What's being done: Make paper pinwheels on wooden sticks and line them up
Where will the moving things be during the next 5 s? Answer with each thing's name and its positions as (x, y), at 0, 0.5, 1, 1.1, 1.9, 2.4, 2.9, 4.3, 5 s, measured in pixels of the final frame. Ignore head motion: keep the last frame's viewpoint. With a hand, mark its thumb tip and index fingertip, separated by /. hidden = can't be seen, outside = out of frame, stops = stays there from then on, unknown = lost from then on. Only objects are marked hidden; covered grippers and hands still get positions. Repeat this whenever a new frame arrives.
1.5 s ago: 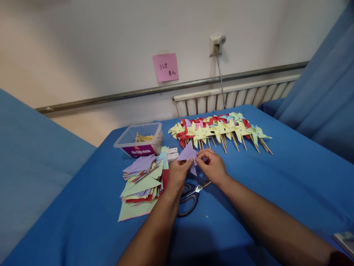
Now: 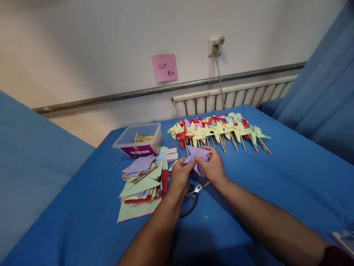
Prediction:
purple paper pinwheel: (196, 157) (198, 157) (198, 157) (197, 157) (196, 159) (186, 155) (188, 156) (191, 161) (194, 161)
left hand: (197, 160)/(192, 162) (198, 161)/(195, 157) (197, 160)/(194, 157) (197, 160)/(194, 157) (196, 160)/(193, 157) (185, 156)/(181, 151) (189, 158)/(186, 154) (195, 161)/(192, 158) (196, 162)/(194, 159)
right hand: (196, 158)/(201, 148) (198, 155)/(204, 149) (197, 156)/(203, 150) (197, 157)/(203, 150) (196, 157)/(201, 150) (198, 164)/(190, 159) (191, 167)/(191, 166) (197, 163)/(199, 165) (198, 157)/(200, 156)

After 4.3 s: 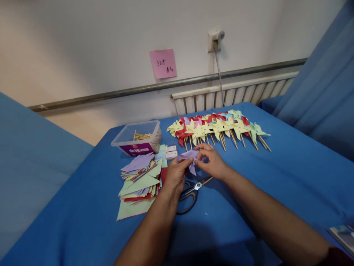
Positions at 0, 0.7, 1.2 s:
purple paper pinwheel: (190, 159) (193, 158) (200, 169)
left hand: (195, 158)/(192, 155) (195, 160)/(194, 157) (199, 170)/(198, 167)
right hand: (196, 161)/(198, 163) (198, 155)/(199, 153) (197, 168)/(195, 158)

